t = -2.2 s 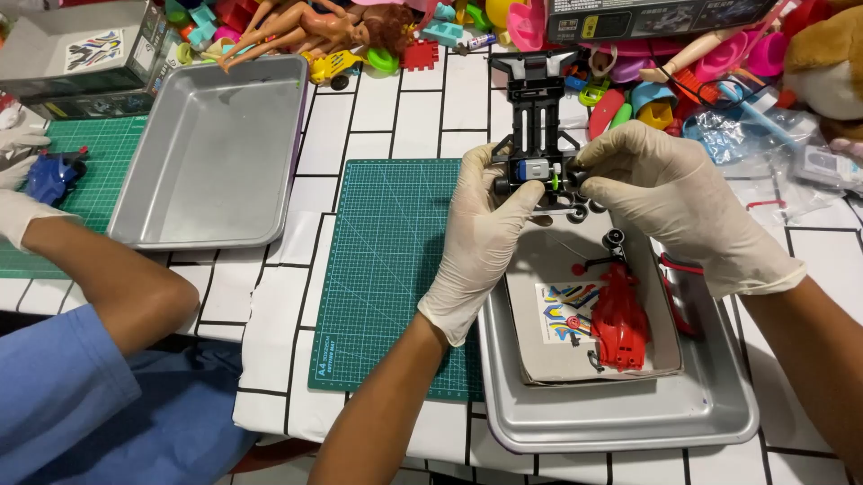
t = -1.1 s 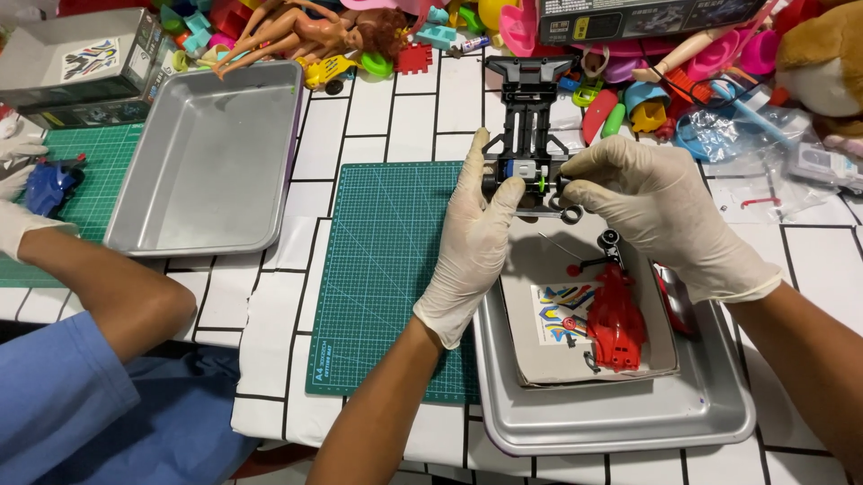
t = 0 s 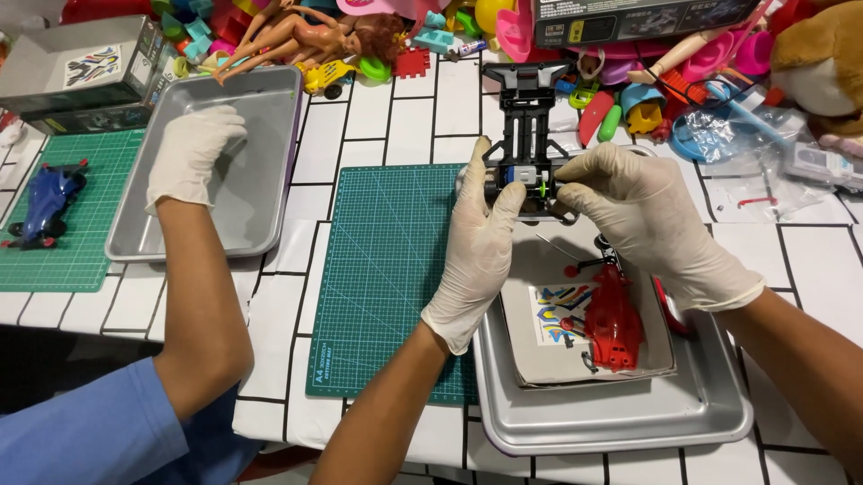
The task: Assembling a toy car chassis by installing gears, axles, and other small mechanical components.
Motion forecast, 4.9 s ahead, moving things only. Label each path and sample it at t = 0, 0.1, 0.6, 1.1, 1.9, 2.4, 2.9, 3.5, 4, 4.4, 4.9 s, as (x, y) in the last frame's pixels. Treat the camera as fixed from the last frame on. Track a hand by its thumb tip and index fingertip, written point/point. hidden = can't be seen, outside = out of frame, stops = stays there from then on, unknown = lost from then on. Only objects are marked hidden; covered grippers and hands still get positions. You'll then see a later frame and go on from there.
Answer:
black toy car chassis: (526, 141) (527, 141) (498, 128) (489, 137) (504, 139) (504, 142) (526, 149) (535, 155) (531, 159) (492, 141) (482, 154)
black rubber tire: hidden hidden (570, 216) (570, 205) (558, 176) (561, 175) (569, 172) (570, 168) (565, 168) (540, 153) (540, 148)
left hand: (517, 182)/(483, 137) (518, 183)/(486, 139) (501, 174)/(490, 146) (519, 186)/(483, 152) (527, 188)/(495, 152) (531, 199)/(491, 160) (544, 208)/(514, 164) (558, 212)/(524, 159) (550, 205)/(536, 169) (519, 184)/(503, 153) (495, 181)/(498, 160)
right hand: (561, 193)/(558, 179) (560, 193)/(559, 178) (582, 192)/(589, 183) (578, 219)/(579, 202) (564, 191)/(569, 177) (557, 193)/(564, 157) (575, 184)/(573, 162) (574, 173)/(577, 157) (569, 175)/(574, 158) (583, 199)/(572, 171) (558, 213)/(566, 204)

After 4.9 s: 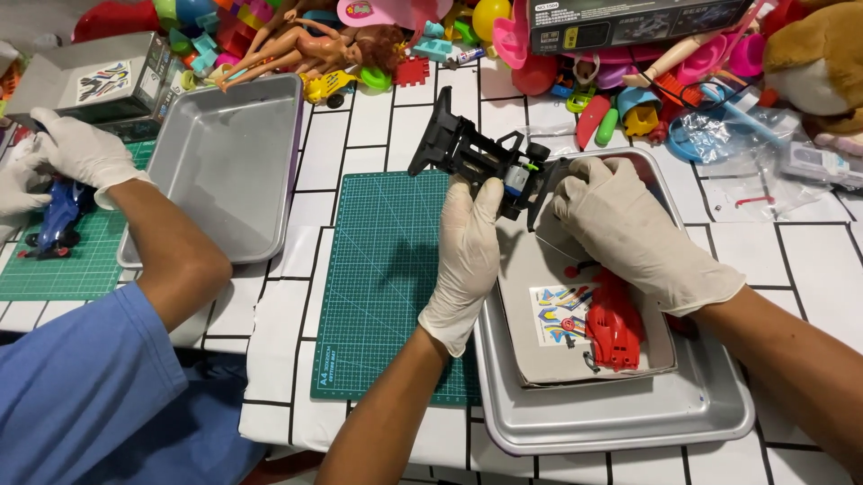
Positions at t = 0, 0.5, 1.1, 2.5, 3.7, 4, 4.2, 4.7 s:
black toy car chassis: (481, 159) (480, 155) (565, 191) (540, 223) (562, 211) stops
black rubber tire: (538, 152) (532, 136) (573, 128) hidden (520, 208) (508, 207) (512, 210) (520, 208)
black rubber tire: (558, 205) (558, 190) (627, 156) (573, 171) (583, 161) stops
left hand: (494, 185)/(497, 165) (510, 193)/(489, 207) (532, 225)/(548, 161) (505, 182)/(506, 168) (550, 205)/(525, 176) (536, 200)/(515, 175) (543, 203)/(522, 175) (551, 207)/(528, 177)
right hand: (558, 216)/(565, 207) (568, 201)/(544, 174) (637, 132)/(609, 133) (570, 190)/(578, 160) (585, 175)/(598, 156) (577, 173)/(588, 152) (583, 169)/(592, 137) (591, 172)/(592, 136)

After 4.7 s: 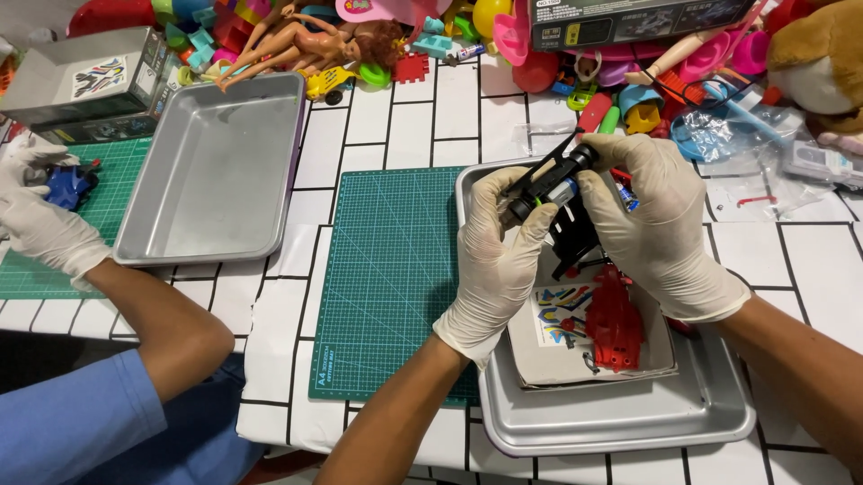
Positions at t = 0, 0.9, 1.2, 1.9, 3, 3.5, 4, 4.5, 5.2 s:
black toy car chassis: (564, 209) (565, 210) (570, 211) (546, 228) (558, 190) (556, 188) (557, 189) (550, 184) (535, 162)
black rubber tire: (519, 209) (522, 211) (538, 219) (497, 200) (527, 148) (525, 147) (530, 147) (518, 143) (483, 158)
black rubber tire: (584, 156) (580, 160) (585, 161) (572, 181) (597, 149) (600, 147) (602, 154) (595, 145) (547, 100)
left hand: (551, 208)/(527, 177) (549, 208)/(532, 168) (570, 219)/(552, 177) (523, 193)/(508, 158) (545, 201)/(549, 189) (540, 199)/(548, 179) (542, 202)/(541, 172) (537, 195)/(540, 166) (521, 198)/(506, 157)
right hand: (591, 172)/(593, 136) (584, 166)/(583, 141) (607, 161)/(589, 152) (573, 192)/(562, 171) (605, 144)/(595, 143) (602, 156)/(595, 143) (617, 132)/(629, 178) (588, 177)/(587, 158) (577, 197)/(578, 190)

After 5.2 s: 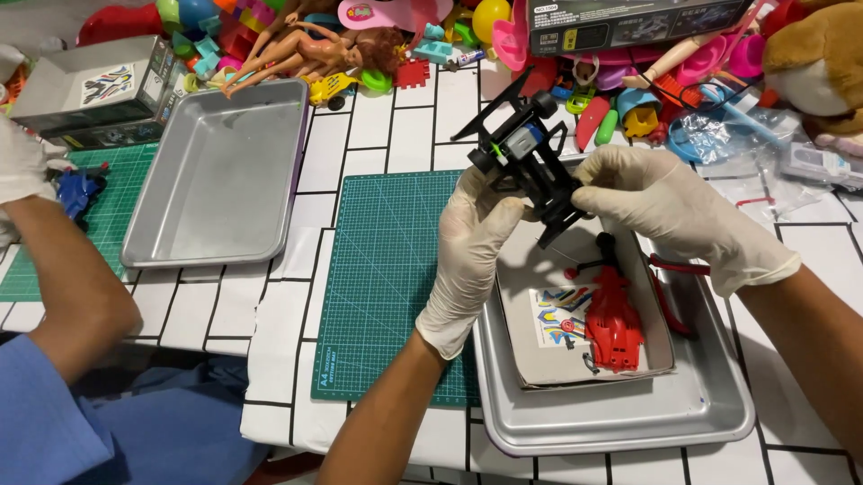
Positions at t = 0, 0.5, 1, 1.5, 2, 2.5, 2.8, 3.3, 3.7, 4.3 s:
black toy car chassis: (533, 164) (587, 223) (527, 188) (508, 178) (554, 193) (555, 193) (553, 191) (547, 177) stops
black rubber tire: (481, 160) (579, 281) (552, 235) (541, 220) (568, 252) (571, 251) (567, 246) (564, 234) (571, 237) (575, 241)
black rubber tire: (543, 104) (527, 231) hidden hidden hidden hidden hidden (507, 227) (509, 233) (512, 234)
thin dark drive shaft: (591, 265) (591, 265) (591, 265) (583, 263) (593, 174) (556, 197) (550, 193) hidden hidden hidden
left hand: (518, 199)/(504, 159) (486, 186)/(563, 182) (512, 188)/(521, 170) (507, 203)/(486, 151) (545, 228)/(541, 176) (549, 228)/(546, 172) (545, 226)/(541, 172) (538, 214)/(529, 166) (543, 217)/(534, 169) (545, 219)/(532, 170)
right hand: (575, 199)/(576, 191) (612, 161)/(622, 151) (611, 163)/(605, 148) (588, 267)/(572, 269) (596, 186)/(608, 174) (573, 198)/(570, 187) (570, 202)/(567, 182) (603, 167)/(607, 157) (575, 181)/(577, 188) (568, 187)/(582, 196)

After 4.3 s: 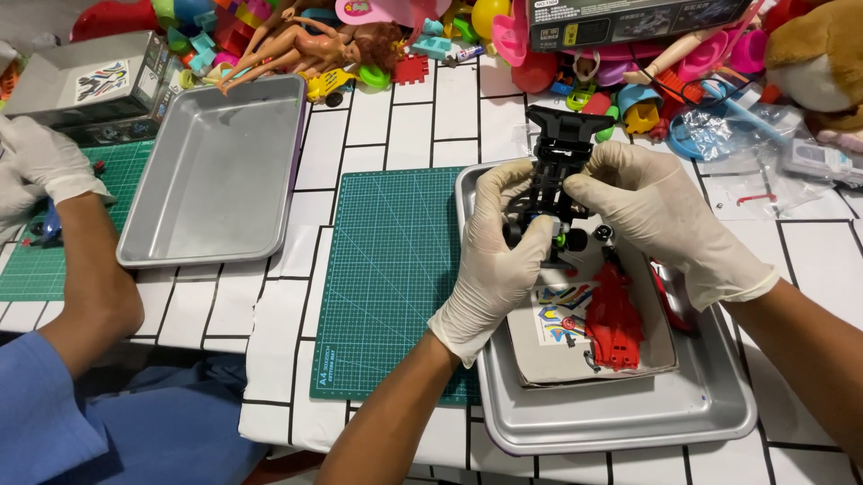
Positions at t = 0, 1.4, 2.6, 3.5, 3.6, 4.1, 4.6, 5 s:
black toy car chassis: (550, 181) (505, 181) (531, 199) (511, 187) (513, 190) (455, 163) (465, 171) (502, 185)
black rubber tire: (576, 240) (540, 222) (558, 254) (542, 231) (544, 234) (500, 198) (505, 210) (534, 228)
red toy car body shell: (612, 321) (612, 321) (612, 321) (612, 321) (607, 322) (578, 301) (518, 276) (518, 276)
left hand: (546, 218)/(533, 168) (497, 181)/(484, 160) (515, 193)/(500, 153) (503, 191)/(481, 149) (504, 192)/(484, 152) (441, 161)/(412, 134) (455, 172)/(428, 138) (494, 188)/(472, 148)
right hand: (569, 185)/(583, 194) (572, 266)/(573, 262) (615, 172)/(610, 164) (611, 279)/(596, 254) (607, 296)/(591, 266) (603, 249)/(604, 252) (592, 262)/(573, 253) (601, 259)/(612, 265)

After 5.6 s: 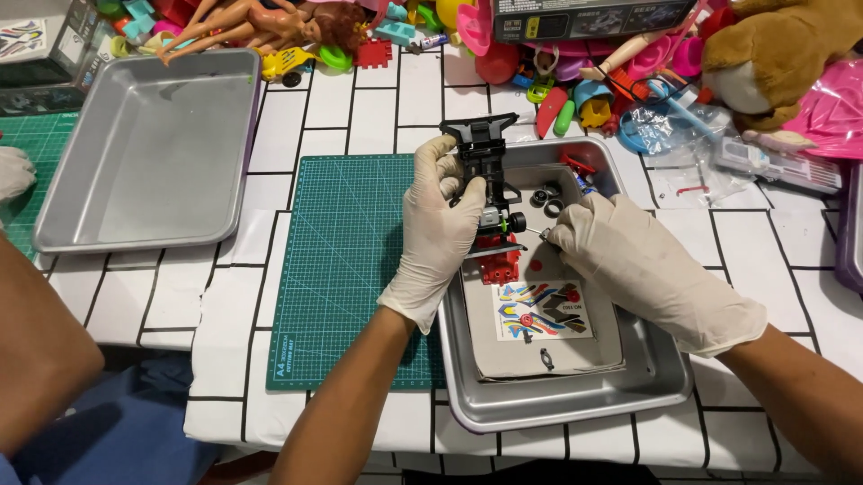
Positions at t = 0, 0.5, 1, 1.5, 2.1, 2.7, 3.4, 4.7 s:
left hand: (478, 183)/(457, 142) (482, 187)/(461, 149) (490, 190)/(474, 151) (489, 193)/(503, 180) (479, 185)/(493, 165) (473, 186)/(491, 172) (496, 192)/(499, 185) (489, 192)/(507, 187)
right hand: (573, 250)/(571, 251) (520, 341)/(527, 325) (545, 329)/(545, 334) (546, 200)/(529, 187) (563, 214)/(555, 213) (591, 246)/(594, 261) (552, 200)/(551, 198) (514, 171)/(529, 163)

